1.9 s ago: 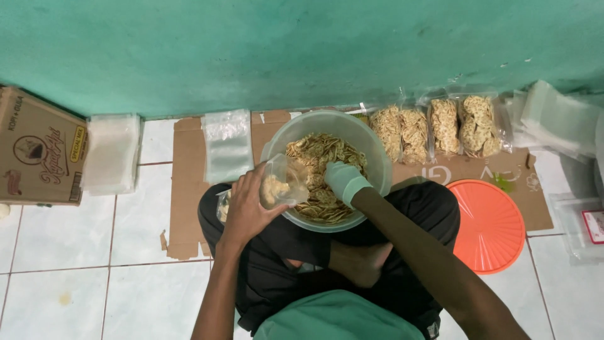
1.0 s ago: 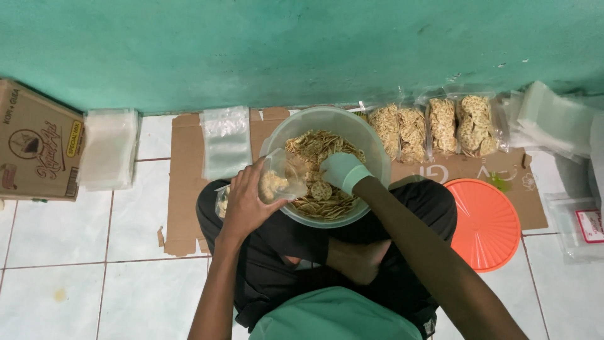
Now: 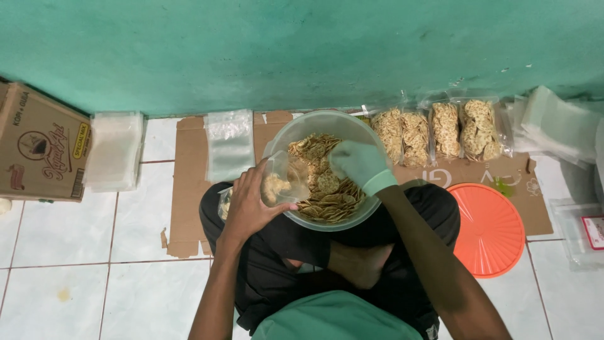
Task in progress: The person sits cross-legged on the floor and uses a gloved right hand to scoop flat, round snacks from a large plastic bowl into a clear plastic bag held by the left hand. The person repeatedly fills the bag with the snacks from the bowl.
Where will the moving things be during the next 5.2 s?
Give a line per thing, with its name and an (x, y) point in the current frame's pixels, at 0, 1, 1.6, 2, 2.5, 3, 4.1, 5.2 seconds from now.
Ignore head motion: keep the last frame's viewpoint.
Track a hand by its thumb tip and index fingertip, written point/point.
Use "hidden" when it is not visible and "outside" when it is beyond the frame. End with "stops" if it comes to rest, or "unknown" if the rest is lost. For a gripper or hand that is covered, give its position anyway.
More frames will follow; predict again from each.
right hand: (329, 164)/(326, 159) (328, 190)/(333, 183) (329, 188)/(335, 192) (326, 157)/(323, 156) (339, 187)/(340, 191) (336, 188)/(343, 190) (340, 186)/(343, 194) (333, 179)/(329, 171)

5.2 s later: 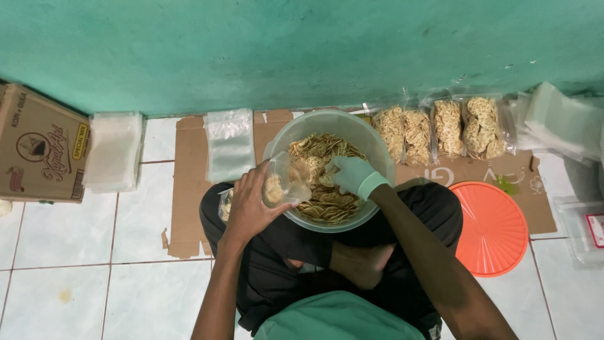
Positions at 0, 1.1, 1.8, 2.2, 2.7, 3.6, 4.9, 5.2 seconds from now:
handful of flat round snacks: (327, 177) (310, 167) hidden hidden hidden hidden hidden hidden
left hand: (293, 206)/(271, 159) (293, 205)/(270, 160) (273, 204)/(255, 156) (291, 206)/(274, 154) (289, 201)/(274, 154) (288, 205)/(275, 159) stops
right hand: (334, 178)/(330, 171) (313, 165)/(311, 154) (337, 178)/(333, 141) (327, 167)/(333, 136) (334, 164)/(335, 159) (350, 185)/(351, 189) (342, 186)/(345, 192) (341, 184)/(343, 191)

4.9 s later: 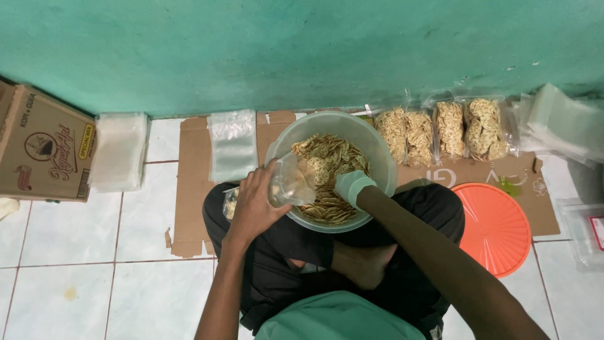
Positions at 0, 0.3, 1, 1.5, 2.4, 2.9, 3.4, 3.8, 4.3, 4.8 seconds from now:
clear plastic bag with snacks: (288, 183) (287, 183) (289, 183) (289, 183) (286, 179) (286, 178) (288, 177) (289, 177) (287, 181) (255, 187)
handful of flat round snacks: hidden hidden hidden hidden (323, 177) (331, 161) (318, 162) (304, 170) (296, 169) hidden
left hand: (289, 205)/(277, 159) (289, 205)/(276, 159) (289, 205)/(276, 160) (290, 205)/(277, 159) (292, 201)/(275, 161) (292, 200)/(272, 162) (294, 201)/(274, 159) (296, 200)/(277, 158) (301, 206)/(278, 156) (270, 198)/(245, 153)
right hand: (344, 186)/(347, 192) (343, 184)/(345, 191) (341, 186)/(343, 193) (338, 189)/(342, 194) (334, 180)/(333, 170) (341, 156)/(339, 150) (324, 155)/(325, 146) (312, 171)/(311, 155) (295, 184)/(298, 163) (315, 146)/(314, 137)

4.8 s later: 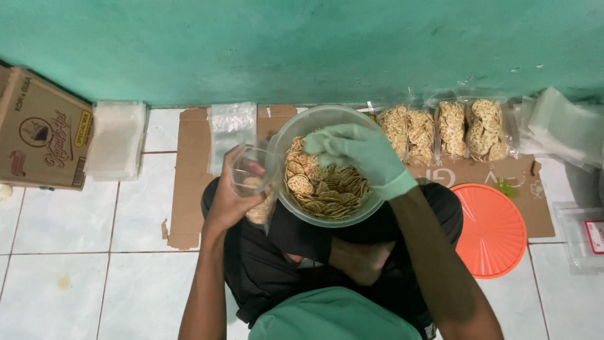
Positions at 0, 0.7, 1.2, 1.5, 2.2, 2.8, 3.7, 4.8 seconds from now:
clear plastic bag with snacks: (256, 181) (276, 177) (280, 182) (279, 179) (284, 180) (281, 181) (282, 178) (286, 182)
handful of flat round snacks: hidden hidden hidden hidden hidden (326, 178) (299, 168) hidden
left hand: (270, 193)/(246, 147) (283, 199)/(263, 146) (284, 205)/(261, 154) (282, 202)/(261, 154) (291, 201)/(267, 155) (297, 206)/(268, 156) (289, 200)/(268, 155) (287, 204)/(270, 157)
right hand: (318, 142)/(316, 133) (349, 183)/(344, 170) (339, 178)/(327, 177) (338, 186)/(335, 187) (337, 185)/(339, 190) (328, 177)/(340, 166) (300, 165)/(319, 153) (343, 170)/(345, 172)

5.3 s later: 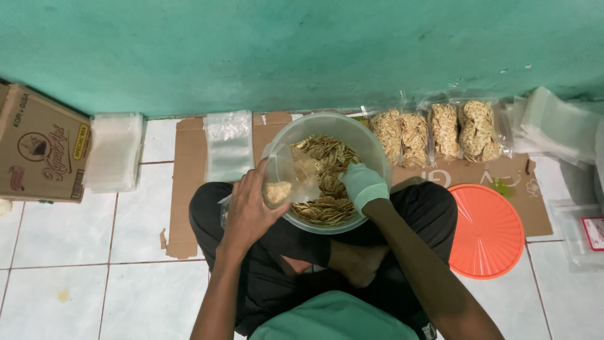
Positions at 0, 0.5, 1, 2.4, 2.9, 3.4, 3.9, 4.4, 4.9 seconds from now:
clear plastic bag with snacks: (286, 180) (281, 180) (275, 185) stops
handful of flat round snacks: hidden hidden hidden hidden hidden hidden hidden (307, 161) (277, 181)
left hand: (289, 203)/(268, 160) (283, 201)/(262, 160) (280, 207)/(258, 165) (279, 207)/(254, 161) (279, 209)/(257, 161) (280, 209)/(260, 165) (279, 210)/(258, 165) (288, 207)/(260, 162) (291, 208)/(267, 165)
right hand: (352, 182)/(352, 180) (354, 187)/(348, 179) (337, 159)/(343, 147) (312, 159)/(308, 157) (313, 148)/(312, 146) (321, 172)/(313, 156) (312, 175)/(310, 168) (316, 155)/(315, 149) (287, 174)/(282, 169)

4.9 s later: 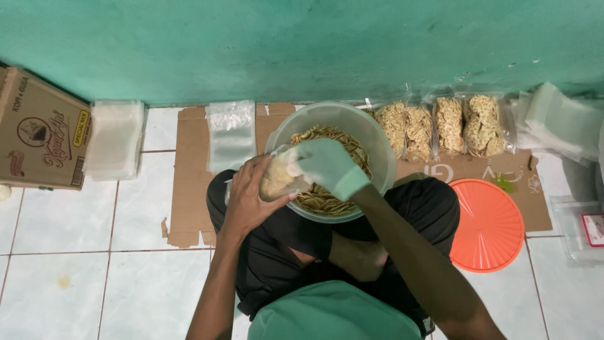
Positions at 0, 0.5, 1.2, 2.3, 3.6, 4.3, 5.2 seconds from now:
left hand: (296, 197)/(272, 154) (293, 198)/(272, 152) (287, 190)/(267, 147) (279, 195)/(258, 152) (293, 200)/(263, 153) (292, 199)/(268, 153) (290, 200)/(267, 156)
right hand: (293, 163)/(287, 158) (302, 165)/(299, 160) (336, 165)/(343, 168) (358, 160)/(345, 146) (323, 151)/(320, 149) (319, 146)/(319, 139) (330, 164)/(325, 154)

